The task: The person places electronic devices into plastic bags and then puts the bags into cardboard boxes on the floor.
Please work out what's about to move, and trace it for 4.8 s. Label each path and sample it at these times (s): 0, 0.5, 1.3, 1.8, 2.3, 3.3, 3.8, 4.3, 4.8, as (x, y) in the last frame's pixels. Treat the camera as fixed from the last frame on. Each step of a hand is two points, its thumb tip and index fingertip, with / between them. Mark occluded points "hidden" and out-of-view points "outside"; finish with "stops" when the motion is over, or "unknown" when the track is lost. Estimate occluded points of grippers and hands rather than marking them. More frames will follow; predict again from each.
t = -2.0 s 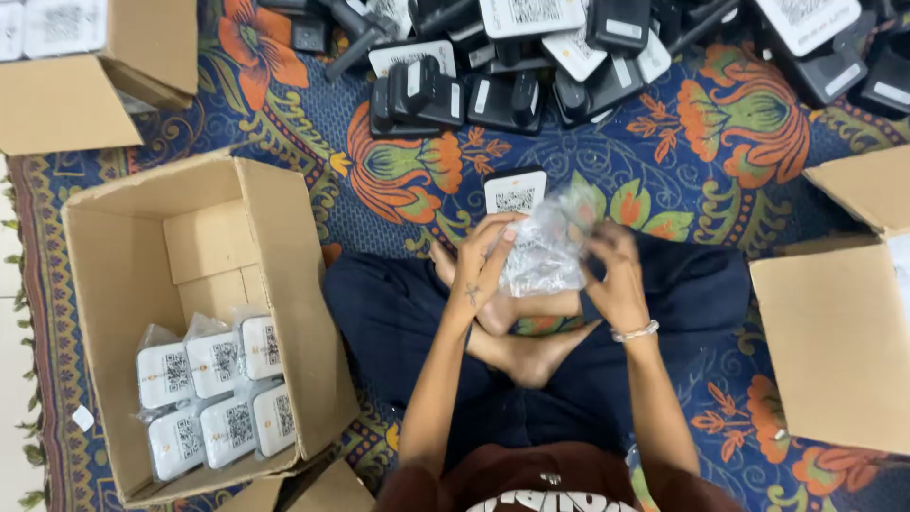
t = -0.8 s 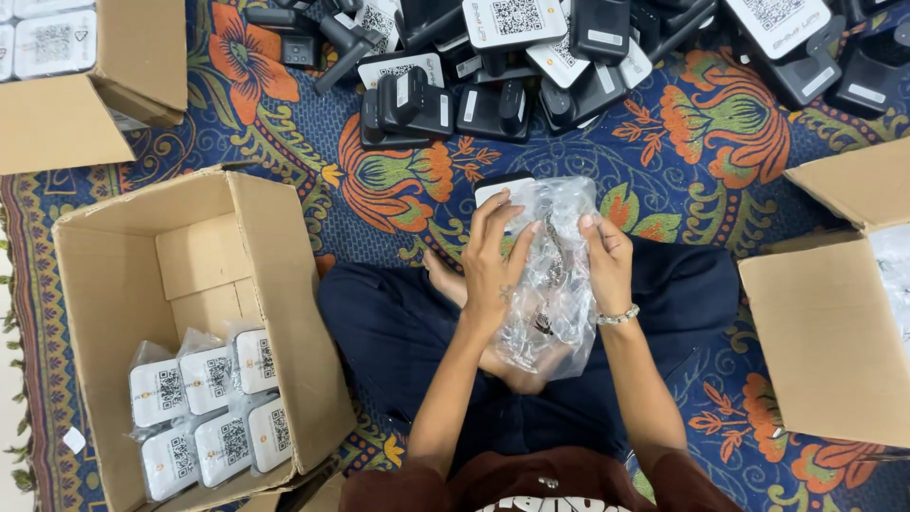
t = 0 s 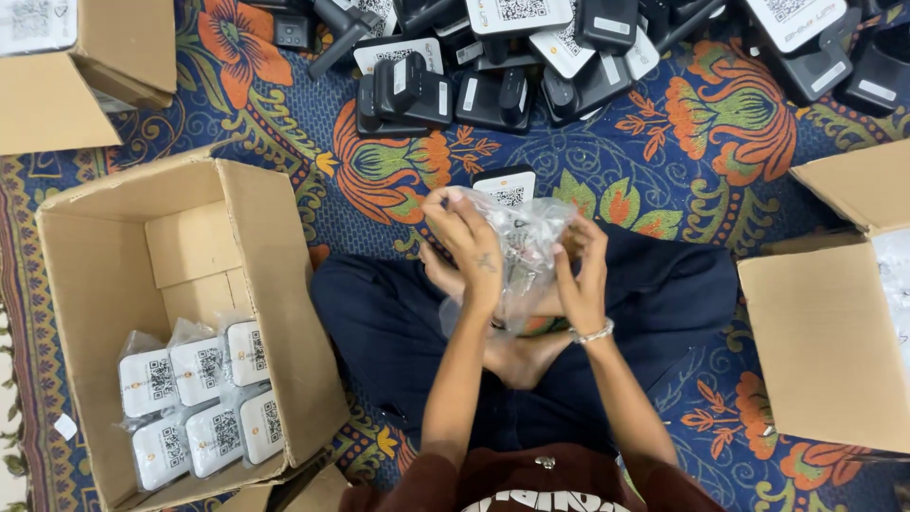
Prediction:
clear plastic bag: (515, 259) (511, 257) (556, 263) (550, 280) (564, 279) (519, 269) (526, 275) (516, 280) (513, 282)
left hand: (458, 196)/(454, 193) (483, 198)/(471, 195) (482, 230)/(479, 218) (506, 241)/(505, 255) (524, 258)/(520, 268) (553, 190)/(546, 192) (471, 172)/(473, 177) (460, 182)/(461, 187) (454, 187)/(455, 192)
right hand: (556, 248)/(576, 222) (570, 249)/(591, 229) (656, 215)/(657, 218) (656, 215)/(663, 217) (659, 211)/(664, 214) (582, 193)/(583, 181) (609, 279)/(592, 238) (550, 321)/(561, 275) (549, 312)/(548, 275)

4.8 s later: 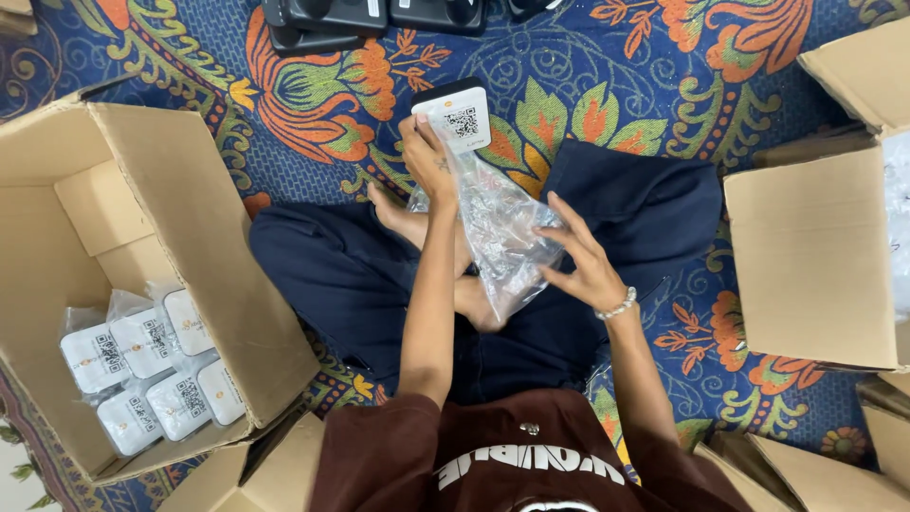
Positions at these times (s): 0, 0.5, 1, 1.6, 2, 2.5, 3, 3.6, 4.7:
clear plastic bag: (498, 228) (547, 222) (586, 242) (591, 194) (584, 194) (577, 193) (556, 201) (545, 210) (460, 174)
left hand: (420, 115)/(423, 118) (439, 162)/(441, 158) (489, 186)/(487, 162) (522, 199)/(489, 148) (517, 199)/(486, 149) (500, 198)/(483, 155) (481, 240)/(473, 224) (467, 245)/(468, 221) (364, 228)/(344, 197)
right hand: (537, 270)/(536, 231) (655, 201)/(648, 194) (690, 206)/(698, 195) (676, 132)/(704, 116) (679, 143)/(670, 159) (631, 233)/(642, 199) (641, 230)/(651, 198) (615, 199)/(648, 190) (550, 180)/(555, 131)

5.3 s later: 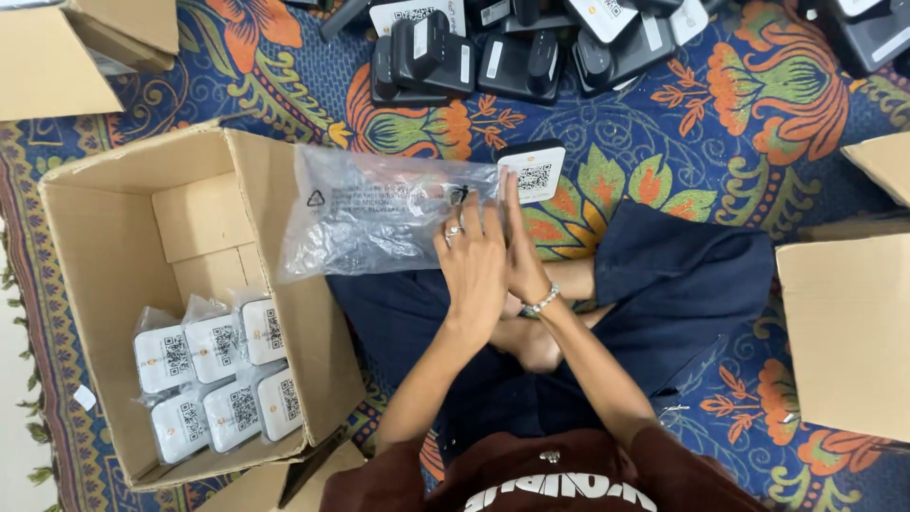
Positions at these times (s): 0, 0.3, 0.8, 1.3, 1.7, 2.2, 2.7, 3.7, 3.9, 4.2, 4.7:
clear plastic bag: (391, 213) (396, 214) (410, 205) (394, 217) (390, 206) (350, 199) (355, 204) (428, 234) (403, 201) (480, 161) (516, 206)
black device with white QR code face: (530, 174) (530, 174) (530, 174) (530, 174) (530, 174) (530, 174) (519, 172) (523, 179) (519, 218) (541, 192) (509, 200)
left hand: (496, 230)/(489, 201) (482, 219)/(476, 200) (491, 235)/(480, 177) (487, 254)/(480, 187) (476, 232)/(476, 204) (463, 170)/(444, 131) (440, 142)/(433, 128) (497, 201)/(505, 150) (505, 206)/(528, 147) (552, 245)/(579, 197) (579, 275)/(603, 239)
right hand: (474, 252)/(513, 176) (473, 253)/(502, 180) (472, 280)/(503, 168) (562, 237)/(492, 173) (552, 219)/(494, 164) (491, 174)/(456, 120) (496, 159)/(505, 101) (563, 186)/(544, 189) (557, 209)/(542, 202) (580, 228)/(575, 206) (559, 232)/(550, 212)

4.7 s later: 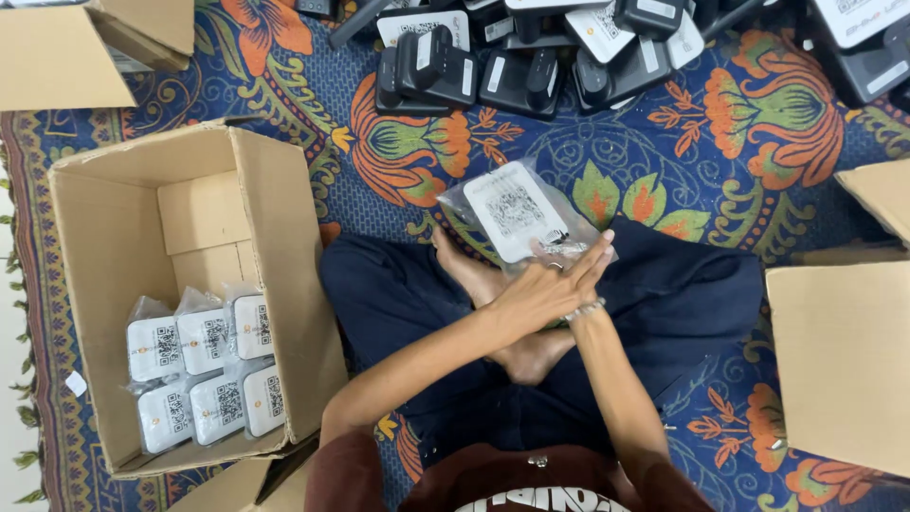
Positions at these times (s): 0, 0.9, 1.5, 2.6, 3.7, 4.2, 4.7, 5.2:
clear plastic bag: (519, 216) (511, 201) (514, 198) (524, 215) (527, 238) (538, 232) (553, 241) (489, 222)
black device with white QR code face: (513, 212) (503, 188) (507, 183) (523, 222) (526, 233) (540, 235) (561, 247) (504, 218)
left hand: (576, 284)/(601, 248) (511, 271)/(532, 242) (482, 232)/(477, 227) (489, 196)/(485, 194) (508, 260)/(500, 235) (532, 254)/(522, 231) (542, 258)/(547, 235) (485, 239)/(488, 205)
right hand: (561, 245)/(553, 225) (548, 259)/(549, 212) (573, 213)/(541, 190) (571, 192)/(576, 168) (516, 214)/(543, 186) (537, 243)/(553, 197) (567, 270)/(579, 247) (528, 231)/(514, 206)

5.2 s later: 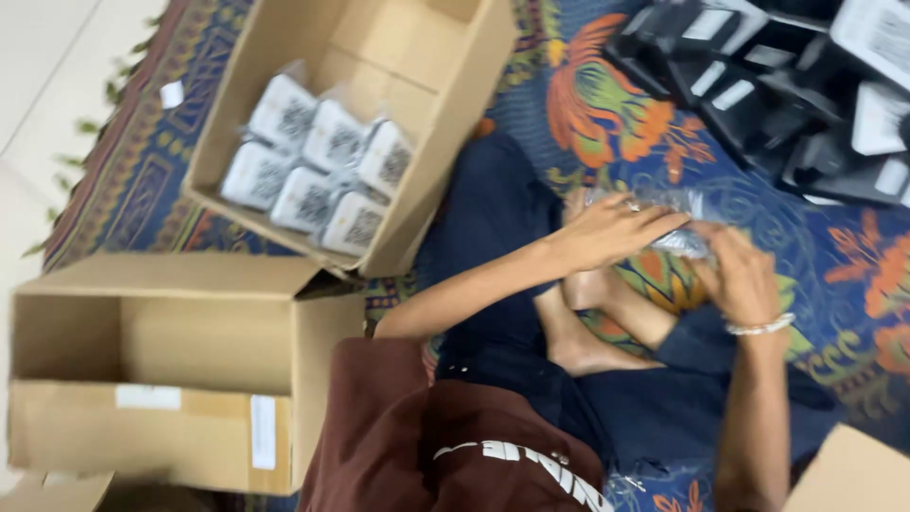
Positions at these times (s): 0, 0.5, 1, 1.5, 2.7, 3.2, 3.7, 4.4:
clear plastic bag: (661, 225) (404, 26) (321, 62) (308, 83) hidden hidden hidden (350, 76)
black device with white QR code face: (664, 230) (398, 40) (321, 66) (307, 86) hidden hidden hidden (347, 78)
left hand: (642, 238)/(682, 211) (398, 59)/(371, 1) (321, 80)/(298, 48) (296, 103)/(265, 77) (737, 332)/(766, 303) (738, 331)/(762, 297) (739, 326)/(765, 295) (785, 233)/(812, 273)
right hand: (689, 259)/(698, 228) (512, 160)/(514, 136) (465, 224)/(460, 211) (453, 214)/(446, 203) outside unknown

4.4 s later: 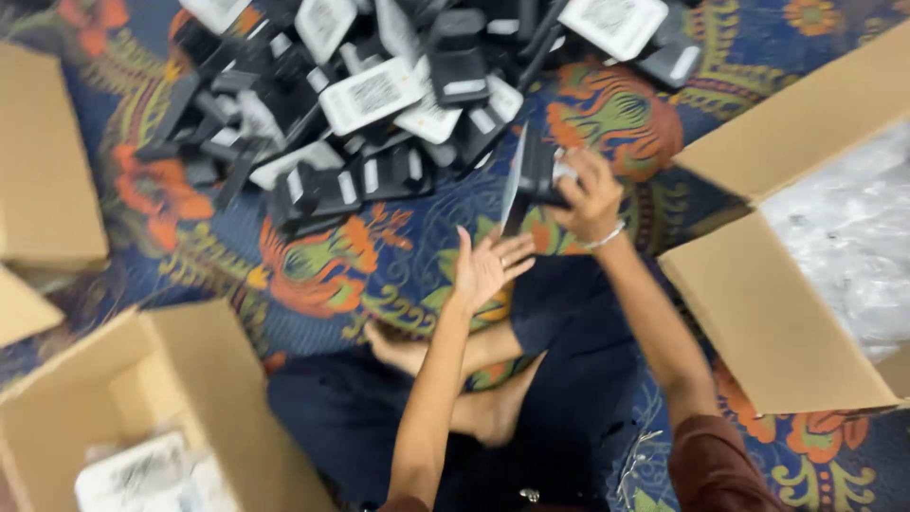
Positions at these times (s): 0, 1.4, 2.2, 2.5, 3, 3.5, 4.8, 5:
black device with white QR code face: (535, 174) (418, 275) stops
clear plastic bag: hidden hidden hidden outside (542, 324) (474, 351) (461, 337) (461, 339)
left hand: (467, 231)/(512, 226) (613, 365)/(632, 337) (648, 363)/(665, 332) (650, 371)/(668, 339) (478, 339)/(492, 289) (432, 340)/(433, 330) (428, 337)/(429, 332) (436, 335)/(431, 330)
right hand: (542, 206)/(560, 182) (845, 303)/(861, 294) outside outside (602, 278)/(604, 267) (514, 286)/(515, 273) (480, 292)/(484, 281) (478, 291)/(481, 281)

